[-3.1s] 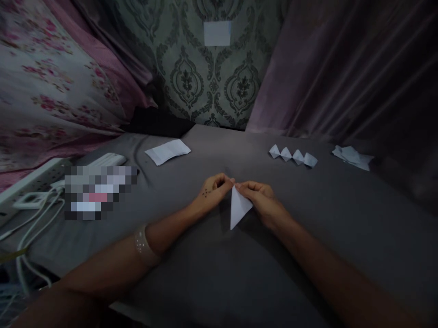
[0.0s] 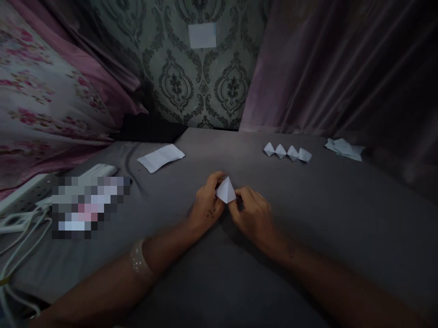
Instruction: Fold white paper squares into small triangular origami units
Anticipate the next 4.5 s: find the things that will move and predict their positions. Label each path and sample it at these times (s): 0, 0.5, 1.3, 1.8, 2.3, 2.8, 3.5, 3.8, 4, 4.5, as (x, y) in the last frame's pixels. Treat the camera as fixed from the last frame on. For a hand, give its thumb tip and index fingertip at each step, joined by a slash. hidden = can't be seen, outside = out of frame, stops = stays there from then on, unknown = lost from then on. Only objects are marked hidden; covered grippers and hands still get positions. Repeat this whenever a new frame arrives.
white folded origami paper: (227, 191) (229, 195) (238, 199) (234, 201) (229, 193) (230, 198) (235, 194) (236, 191) (237, 191) (239, 197)
left hand: (223, 192)/(227, 176) (224, 192)/(234, 188) (230, 199)/(239, 180) (240, 201)/(238, 199) (231, 185)/(232, 189) (233, 187)/(230, 194) (232, 186)/(229, 192) (232, 184)/(230, 192) (233, 187)/(228, 194) (235, 193)/(234, 196)
right hand: (234, 196)/(233, 199) (240, 198)/(237, 197) (240, 183)/(240, 190) (238, 185)/(235, 190) (233, 192)/(232, 194) (233, 189)/(232, 193) (231, 198)/(229, 197) (231, 199)/(231, 195) (233, 195)/(230, 192) (239, 192)/(237, 194)

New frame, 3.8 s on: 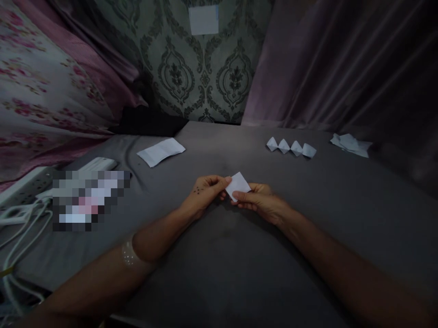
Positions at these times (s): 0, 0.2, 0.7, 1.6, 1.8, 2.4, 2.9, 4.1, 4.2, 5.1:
white folded origami paper: (237, 187) (239, 187) (241, 193) (248, 193) stops
left hand: (233, 180)/(231, 188) (234, 182)/(229, 190) (236, 188)/(235, 191) (241, 202)/(247, 202) (245, 202)/(247, 197) (242, 196)/(246, 198) (243, 192)/(243, 196) (244, 186)/(239, 192) stops
right hand: (232, 195)/(232, 191) (234, 190)/(232, 188) (240, 187)/(238, 190) (263, 215)/(243, 207) (261, 207)/(247, 195) (256, 199)/(247, 197) (254, 195)/(248, 197) (255, 189)/(259, 198) stops

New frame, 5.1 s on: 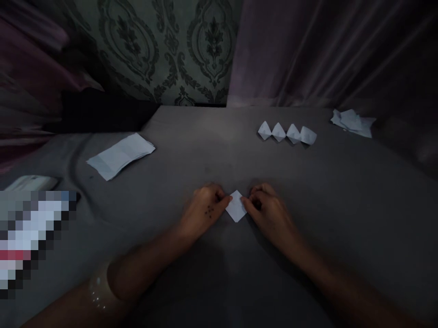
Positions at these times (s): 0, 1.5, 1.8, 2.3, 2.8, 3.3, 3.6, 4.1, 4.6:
white folded origami paper: (236, 206) (230, 208) (232, 207) (239, 210) (225, 196) (227, 204) (229, 201) stops
left hand: (230, 196)/(223, 201) (215, 218)/(221, 213) (205, 210)/(220, 209) (208, 198)/(218, 195) (225, 207)/(224, 200) (219, 205)/(220, 203) (224, 205)/(221, 205) (223, 205)/(223, 207) (222, 196)/(220, 201)
right hand: (244, 198)/(251, 209) (235, 217)/(233, 214) (230, 202)/(230, 196) (235, 206)/(242, 200) (226, 205)/(224, 194) (235, 202)/(230, 204) (238, 205)/(234, 209) (236, 207)/(233, 209) (238, 197)/(236, 206)

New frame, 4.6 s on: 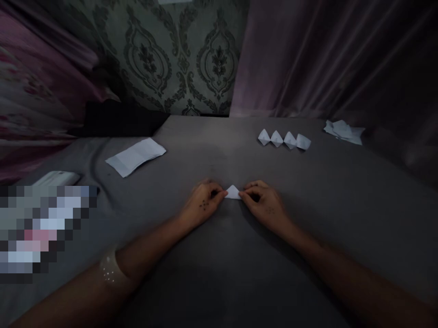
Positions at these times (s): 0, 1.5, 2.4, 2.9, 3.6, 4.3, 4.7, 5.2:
left hand: (227, 192)/(225, 197) (230, 190)/(221, 197) (232, 196)/(238, 199) (231, 195)/(237, 198) (228, 188)/(233, 182) (215, 205)/(225, 198) (215, 207)/(222, 201) (215, 205)/(222, 202)
right hand: (241, 192)/(240, 201) (240, 191)/(247, 199) (253, 197)/(243, 194) (251, 207)/(243, 205) (242, 208)/(229, 199) (241, 207)/(229, 199) (231, 197)/(228, 201) (231, 195)/(230, 201)

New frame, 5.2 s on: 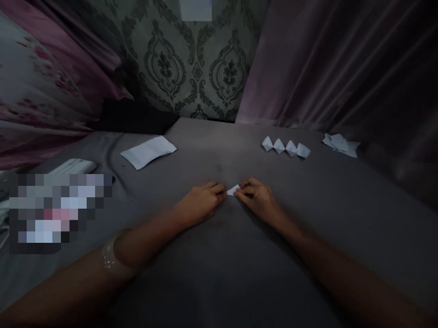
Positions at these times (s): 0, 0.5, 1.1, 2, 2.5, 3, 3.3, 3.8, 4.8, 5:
white folded origami paper: (233, 190) (236, 191) (236, 195) (235, 186) (232, 181) (238, 187) (240, 191) (240, 198) (236, 189) (237, 191)
left hand: (222, 200)/(228, 198) (226, 196)/(228, 198) (237, 200)/(235, 191) (235, 188)/(231, 187) (231, 187)/(228, 182) (238, 192)/(235, 187) (237, 186)/(238, 193) (239, 196)/(230, 203) (237, 193)/(231, 186) (239, 194)/(235, 182)
right hand: (236, 192)/(235, 198) (237, 192)/(237, 188) (235, 198)/(235, 196) (245, 186)/(239, 181) (244, 192)/(233, 181) (240, 189)/(235, 190) (244, 191)/(237, 193) (244, 200)/(235, 203) (238, 192)/(236, 186) (237, 192)/(233, 189)

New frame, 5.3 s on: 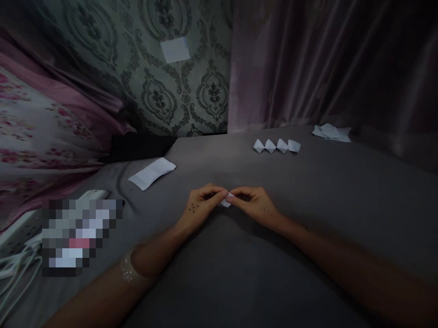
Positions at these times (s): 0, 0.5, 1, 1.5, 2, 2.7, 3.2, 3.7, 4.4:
left hand: (228, 192)/(230, 194) (226, 189)/(224, 195) (229, 190)/(225, 198) (231, 192)/(227, 200) (231, 191)/(228, 201) (229, 196)/(228, 198) (234, 200)/(228, 199) (233, 205)/(229, 200) (235, 204)/(232, 201)
right hand: (227, 197)/(225, 198) (222, 202)/(225, 210) (221, 204)/(223, 216) (220, 206)/(222, 219) (225, 198)/(233, 213) (233, 188)/(236, 195) (228, 198)/(227, 196) (231, 199)/(228, 200) (233, 201)/(232, 203)

